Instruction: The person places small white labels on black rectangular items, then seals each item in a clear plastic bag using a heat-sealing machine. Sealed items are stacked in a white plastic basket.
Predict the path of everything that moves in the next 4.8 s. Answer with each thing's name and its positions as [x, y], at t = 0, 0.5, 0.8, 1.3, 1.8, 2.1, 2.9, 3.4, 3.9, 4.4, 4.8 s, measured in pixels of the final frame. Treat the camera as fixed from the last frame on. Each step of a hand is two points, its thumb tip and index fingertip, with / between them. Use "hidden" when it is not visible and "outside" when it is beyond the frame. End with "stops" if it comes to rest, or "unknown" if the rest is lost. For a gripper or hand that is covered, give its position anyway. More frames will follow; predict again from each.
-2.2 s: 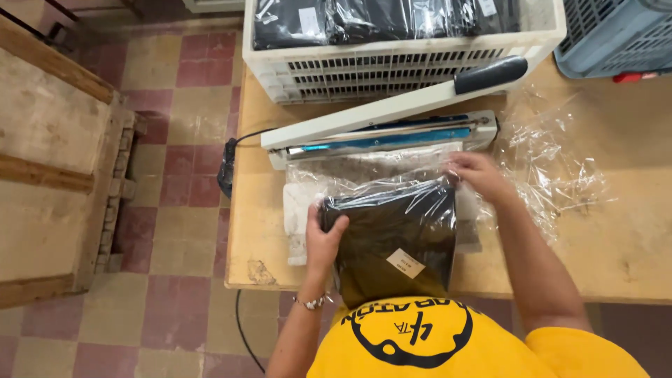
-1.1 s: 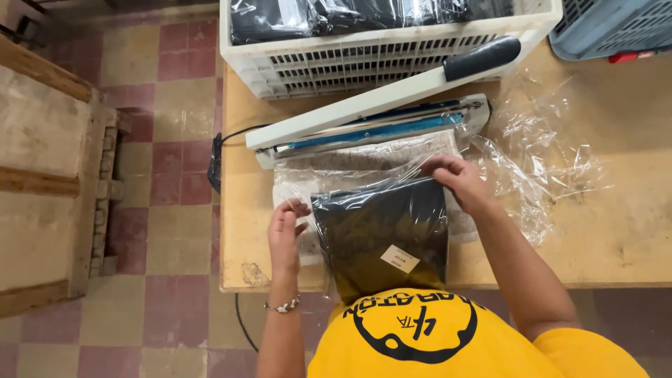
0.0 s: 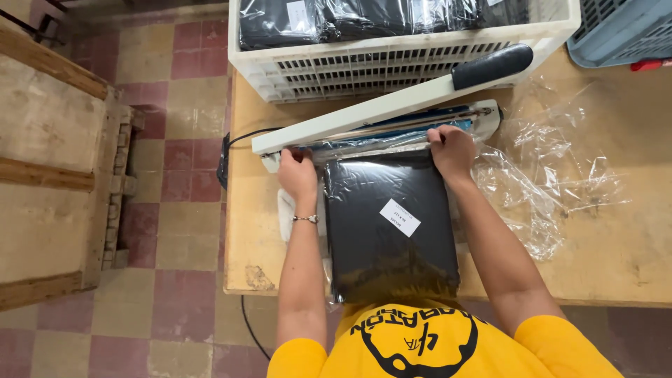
white heat sealer lever arm with black grip: [395, 102] [395, 102] [395, 102] [395, 102] [395, 102] [395, 102] [395, 102] [395, 102] [405, 105] [401, 118] [406, 114]
left hand: [306, 152]/[300, 156] [268, 118]/[260, 128] [307, 124]/[299, 122] [315, 131]/[309, 133] [310, 127]/[311, 129] [313, 127]/[314, 128] [314, 193]/[312, 197] [322, 218]/[326, 224] [273, 142]/[274, 147] [313, 130]/[305, 129] [316, 128]/[313, 127]
right hand: [430, 131]/[431, 139] [435, 128]/[437, 136] [435, 128]/[437, 137] [435, 129]/[438, 136] [438, 128]/[442, 131] [442, 127]/[445, 131] [444, 121]/[446, 125] [449, 121]/[450, 125] [427, 90]/[439, 104] [399, 98]/[421, 103] [396, 97]/[420, 97]

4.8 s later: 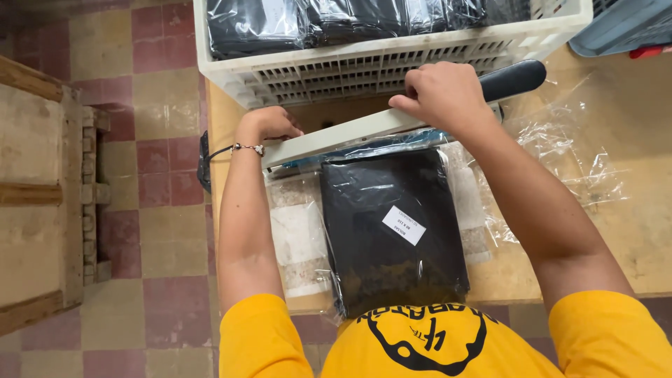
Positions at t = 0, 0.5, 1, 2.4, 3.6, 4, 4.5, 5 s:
white heat sealer lever arm with black grip: [403, 116] [394, 126] [392, 128] [374, 129] [369, 131] stops
left hand: [304, 132]/[301, 129] [305, 140]/[300, 134] [304, 142]/[295, 137] [338, 209]/[321, 229] [375, 216]/[343, 216] [357, 217]/[340, 203] [377, 211]/[348, 197] [369, 215]/[345, 200]
right hand: [393, 99]/[418, 98] [393, 111]/[415, 107] [397, 119]/[411, 110] [387, 118]/[403, 115] [387, 118]/[401, 111] [383, 118]/[401, 114] [384, 116]/[397, 110] [383, 117]/[395, 109]

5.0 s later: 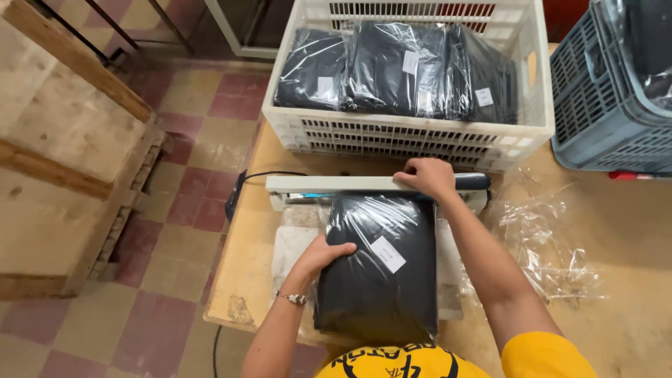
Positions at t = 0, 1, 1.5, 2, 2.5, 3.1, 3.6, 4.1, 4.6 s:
black labelled pack in clear plastic bag: [378, 265] [388, 303] [382, 299] [369, 243] [328, 52] [331, 77] [319, 74] stops
white heat sealer lever arm with black grip: [378, 184] [389, 173] stops
left hand: [364, 248]/[348, 236] [354, 314]/[341, 278] [351, 311]/[334, 280] [315, 235]/[304, 222] [310, 10]/outside [310, 64]/[288, 42] [298, 176]/[293, 149] [296, 246]/[299, 228] [284, 266]/[287, 249]
right hand: [393, 176]/[406, 175] [348, 135]/[355, 158] [450, 286]/[454, 261] [412, 306]/[430, 247] [352, 53]/[385, 29] [337, 197]/[341, 194] [371, 191]/[371, 193] [337, 190]/[336, 191] [341, 194]/[336, 194]

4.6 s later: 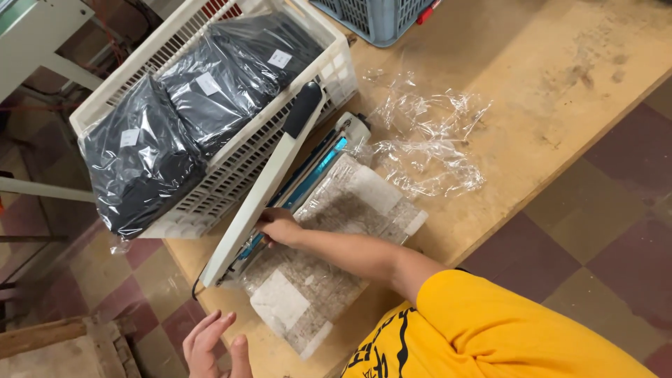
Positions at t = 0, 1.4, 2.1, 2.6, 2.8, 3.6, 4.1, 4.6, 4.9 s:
black labelled pack in clear plastic bag: hidden outside [561, 7] outside outside [356, 243] [322, 291] [320, 315] [329, 316]
clear plastic offcut strip: [259, 229] [510, 135] stops
left hand: [239, 332]/[231, 316] [524, 128]/[520, 124] outside [523, 30]/[517, 47] [546, 45]/[526, 39] [323, 270]/[296, 271] [223, 320]/[220, 311] outside outside
right hand: [255, 224]/[253, 227] outside/[575, 8] [569, 83]/[565, 91] outside outside [390, 80]/[407, 109] [302, 135]/[301, 147] [320, 144]/[301, 123] [320, 190]/[323, 172]

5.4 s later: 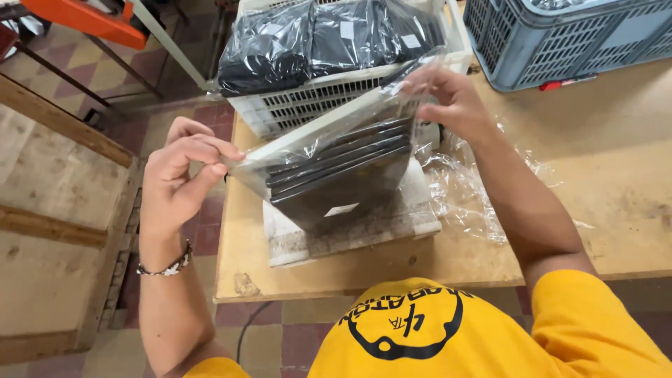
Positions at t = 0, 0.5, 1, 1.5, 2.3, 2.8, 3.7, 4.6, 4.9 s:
black labelled pack in clear plastic bag: [341, 176] [339, 171] [337, 166] [343, 170] [344, 174] [348, 175] [344, 178] [358, 205] [364, 223]
left hand: [224, 163]/[219, 172] [221, 157]/[216, 168] [220, 146]/[215, 155] [211, 157]/[188, 145] [309, 199]/[268, 163] [264, 173]/[265, 159] [254, 169]/[266, 173] [290, 145]/[294, 149] [302, 170]/[304, 173]
right hand: [411, 109]/[404, 89] [428, 100]/[414, 82] [410, 88]/[403, 84] [438, 60]/[443, 61] [412, 166]/[396, 102] [414, 116]/[410, 105] [415, 108]/[405, 111] [391, 113]/[387, 119] [390, 134]/[394, 143]

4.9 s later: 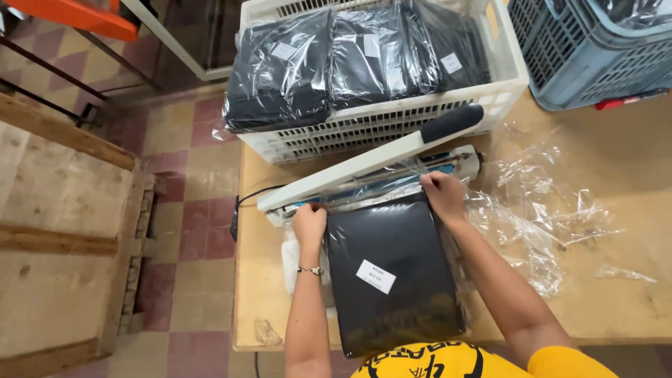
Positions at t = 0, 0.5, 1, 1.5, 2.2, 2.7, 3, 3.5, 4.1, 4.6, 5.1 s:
black labelled pack in clear plastic bag: [391, 273] [392, 269] [393, 270] [396, 265] [384, 267] [376, 268] [376, 269] [376, 265] [378, 263] [379, 265] [373, 262]
white heat sealer lever arm with black grip: [372, 160] [372, 160] [372, 160] [372, 160] [372, 160] [372, 160] [372, 160] [372, 160] [380, 164] [374, 174] [379, 166]
left hand: [320, 208]/[321, 209] [313, 202]/[310, 209] [308, 166]/[303, 166] [329, 182]/[320, 184] [305, 173]/[308, 172] [293, 187]/[297, 181] [293, 188]/[297, 180] [293, 185]/[296, 182] [291, 182]/[296, 179] [293, 184]/[297, 185] [337, 169]/[333, 167]
right hand: [421, 175]/[424, 184] [422, 170]/[424, 173] [425, 154]/[429, 159] [445, 162]/[443, 168] [428, 165]/[428, 170] [428, 155]/[434, 162] [428, 150]/[435, 159] [427, 153]/[439, 167] [365, 141]/[387, 142] [370, 162]/[394, 156] [368, 148]/[386, 143]

